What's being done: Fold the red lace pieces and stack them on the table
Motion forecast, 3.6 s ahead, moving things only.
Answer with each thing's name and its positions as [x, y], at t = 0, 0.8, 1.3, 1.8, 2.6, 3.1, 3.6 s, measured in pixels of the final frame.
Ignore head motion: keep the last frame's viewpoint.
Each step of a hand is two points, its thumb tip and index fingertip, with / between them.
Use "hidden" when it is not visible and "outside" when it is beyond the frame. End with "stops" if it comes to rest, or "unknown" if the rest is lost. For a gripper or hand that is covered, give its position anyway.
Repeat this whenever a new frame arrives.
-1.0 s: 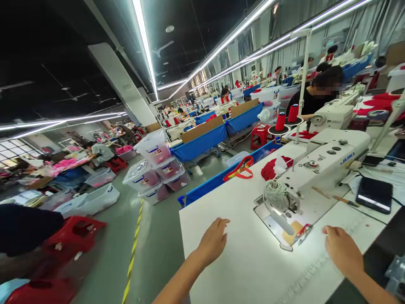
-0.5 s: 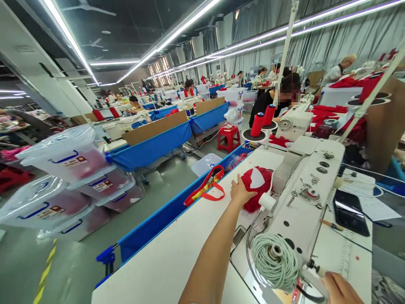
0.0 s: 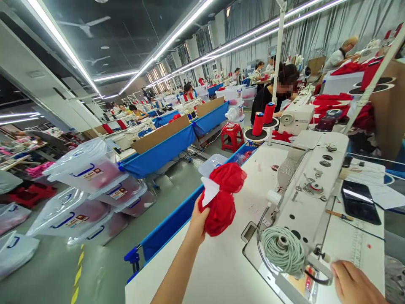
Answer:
stack of red lace pieces: [221, 198] outside outside outside outside outside outside
white paper tag: [209, 190] outside outside outside outside outside [325, 232]
thin rubber band: hidden outside outside outside [259, 295] [258, 289] [258, 289]
left hand: [214, 203]/[207, 191] outside outside outside outside outside outside

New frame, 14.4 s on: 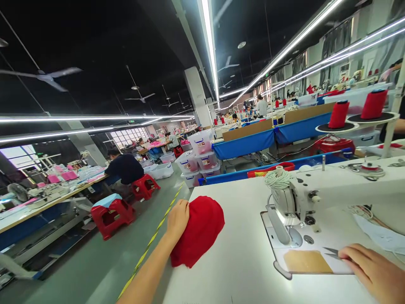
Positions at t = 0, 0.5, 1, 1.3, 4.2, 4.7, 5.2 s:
single red lace piece: hidden hidden hidden hidden [294, 285] [310, 303] [310, 303]
red-handled thread snips: hidden [322, 253] [321, 249] [321, 246] [313, 239] stops
left hand: [187, 203]/[190, 209] [186, 203]/[188, 208] [185, 202]/[186, 206] [188, 202]/[185, 205] [267, 263]/[266, 260] [276, 270]/[275, 262] [279, 264]/[280, 265]

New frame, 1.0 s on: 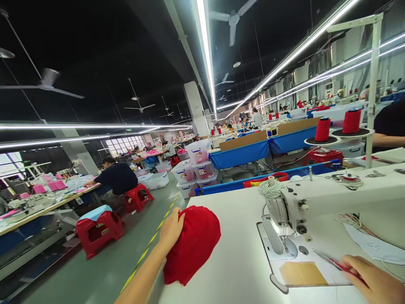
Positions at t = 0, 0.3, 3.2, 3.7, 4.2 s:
single red lace piece: hidden hidden [291, 298] outside outside
red-handled thread snips: [316, 261] [316, 258] [305, 248] stops
left hand: [182, 213]/[182, 217] [184, 213]/[181, 216] [263, 276]/[263, 273] [272, 284]/[271, 275] [275, 277]/[276, 278]

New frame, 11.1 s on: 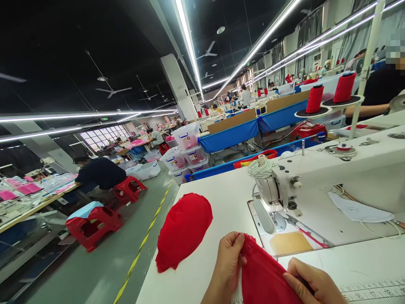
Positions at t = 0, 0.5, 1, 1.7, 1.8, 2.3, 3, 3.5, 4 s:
single red lace piece: [266, 277] outside outside [281, 286] [280, 286] [281, 287] [288, 290] [303, 291] [303, 289]
left hand: [246, 231]/[247, 242] [251, 231]/[247, 246] [274, 261]/[263, 245] [265, 224]/[261, 231] [267, 226]/[262, 234] [266, 226]/[261, 236] [273, 236]/[270, 244] [289, 265]/[289, 263] [286, 273]/[292, 274]

